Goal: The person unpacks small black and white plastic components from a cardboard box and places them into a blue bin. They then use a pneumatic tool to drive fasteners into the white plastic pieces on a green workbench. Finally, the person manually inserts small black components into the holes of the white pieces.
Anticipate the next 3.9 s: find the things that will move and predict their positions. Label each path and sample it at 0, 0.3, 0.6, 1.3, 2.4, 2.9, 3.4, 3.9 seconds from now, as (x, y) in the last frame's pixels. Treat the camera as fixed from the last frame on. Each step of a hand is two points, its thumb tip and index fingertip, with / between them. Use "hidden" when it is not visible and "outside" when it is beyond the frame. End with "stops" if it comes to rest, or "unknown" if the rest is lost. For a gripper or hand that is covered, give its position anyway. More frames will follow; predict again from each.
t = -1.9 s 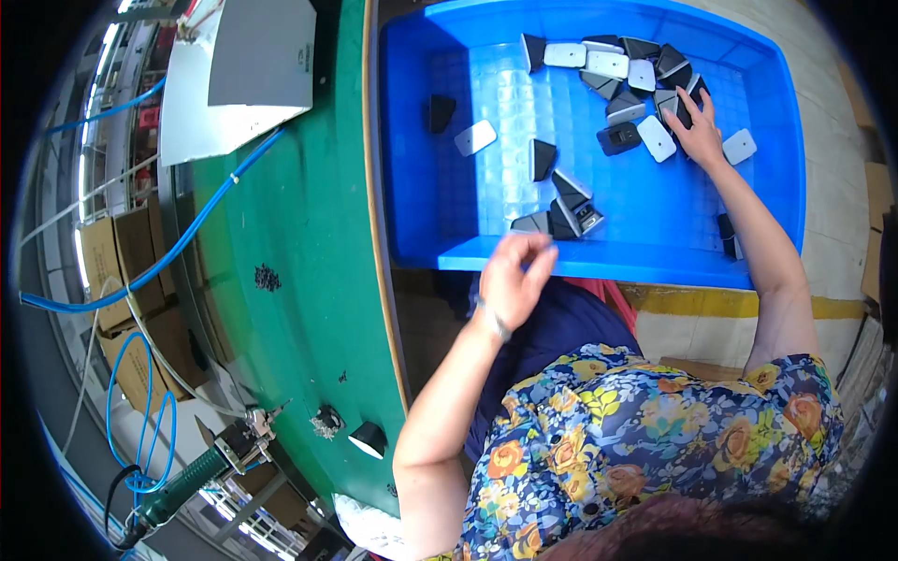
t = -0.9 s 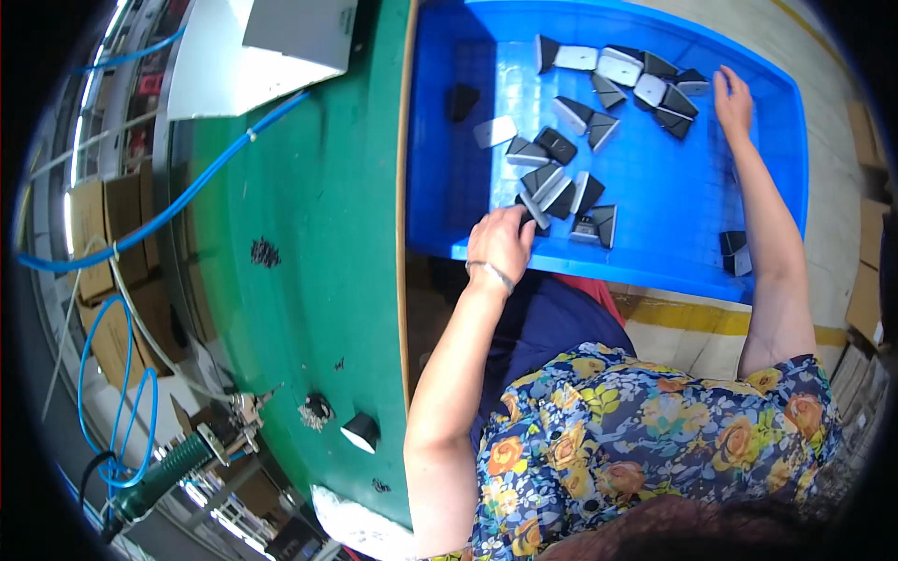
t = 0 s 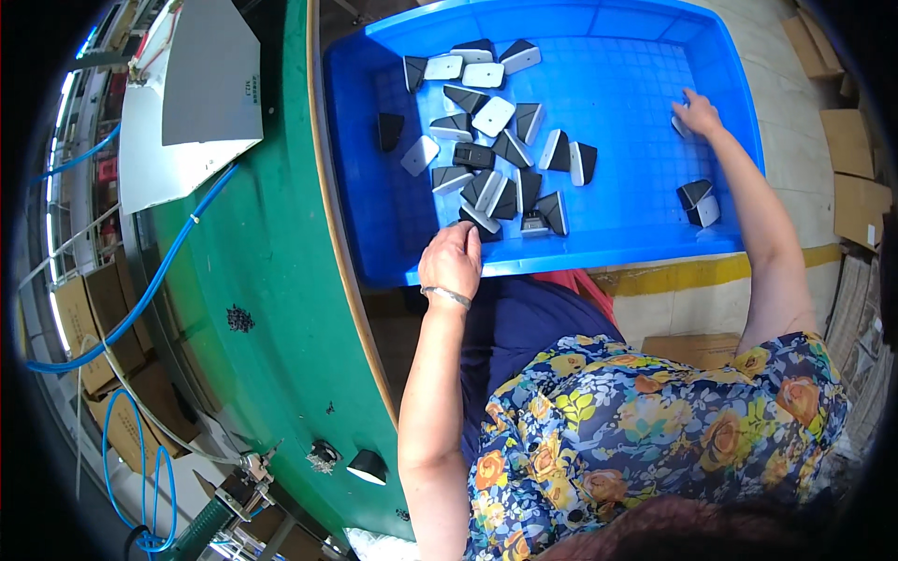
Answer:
black and white plastic component: (682, 125) (604, 131) (548, 134) (503, 350) (353, 452) (358, 443) stops
black and white plastic component: (368, 467) (368, 467) (368, 467) (368, 467) (358, 488) (358, 505) stops
green pneumatic screwdriver: (208, 523) (208, 523) (208, 523) (208, 523) (203, 549) outside outside outside
left hand: (474, 231)/(470, 228) (471, 232)/(467, 232) (471, 233)/(467, 230) (456, 350)/(464, 321) (361, 475)/(333, 482) (367, 418)/(337, 406) (319, 448)/(313, 444) (361, 446)/(317, 441)
right hand: (672, 101)/(683, 88) (605, 135)/(604, 111) (565, 146)/(543, 116) (519, 335)/(475, 337) (130, 500)/(139, 484) (115, 519)/(152, 514) (143, 543)/(150, 521) (137, 548)/(126, 503)

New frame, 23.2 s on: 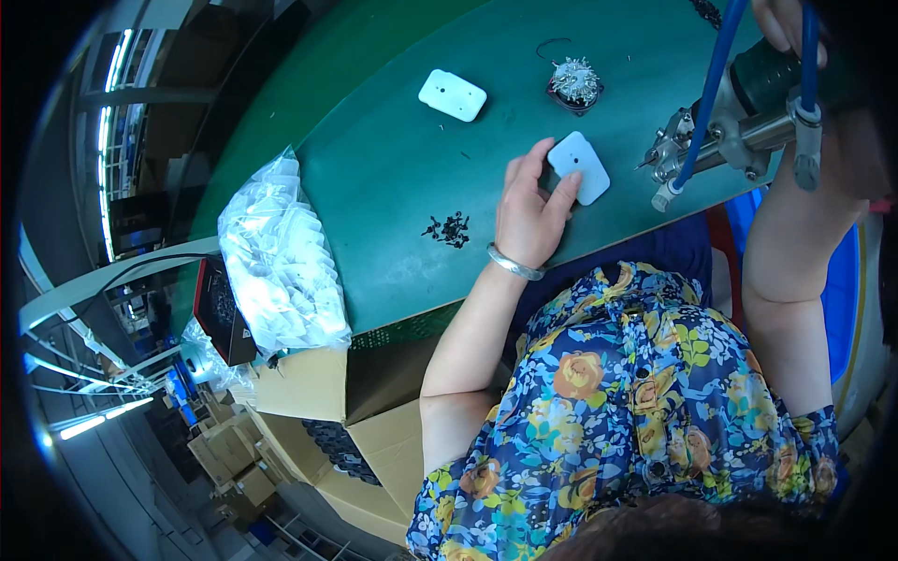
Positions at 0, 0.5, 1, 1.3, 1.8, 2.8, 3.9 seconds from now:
black and white plastic component: (578, 168) (543, 167) (493, 166) stops
green pneumatic screwdriver: hidden hidden (767, 76) outside outside stops
bunch of black and white plastic components: hidden hidden hidden (874, 255) (874, 255) (732, 243) (727, 233)
left hand: (575, 176)/(549, 141) (606, 151)/(604, 146) (595, 158)/(597, 138) (651, 213)/(658, 190) (694, 278)/(708, 255) (661, 275)/(666, 209) (669, 266)/(695, 220)

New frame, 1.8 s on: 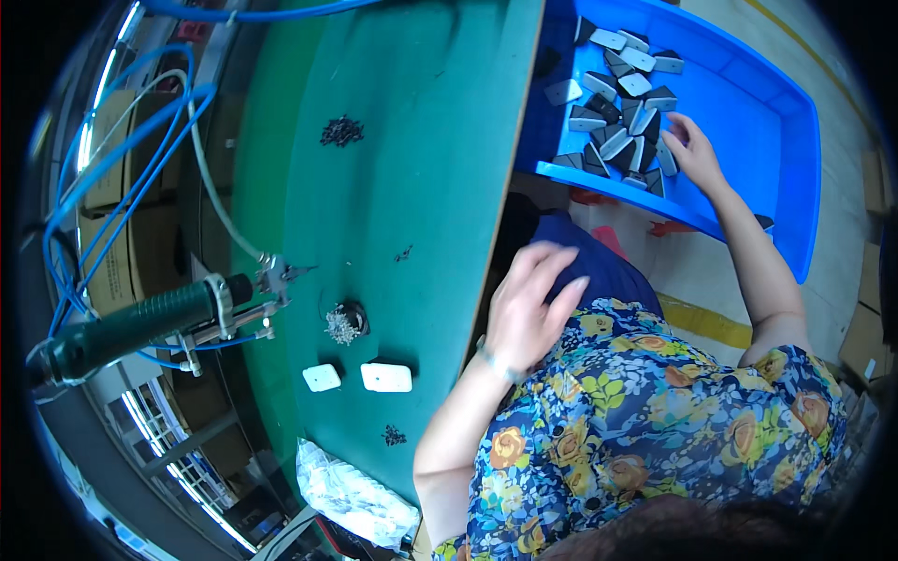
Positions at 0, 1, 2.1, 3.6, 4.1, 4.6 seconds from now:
bunch of black and white plastic components: (627, 149) (601, 225) (600, 205) (393, 150) (387, 151) (350, 174)
left hand: (578, 284)/(571, 254) (603, 249)/(560, 190) (601, 236)/(585, 175) (439, 170)/(362, 164) (429, 188)/(378, 179) (381, 274)/(374, 257)
right hand: (660, 134)/(666, 115) (615, 217)/(633, 222) (611, 197)/(609, 197) (427, 100)/(436, 65) (430, 86)/(445, 48) (483, 78)/(475, 56)

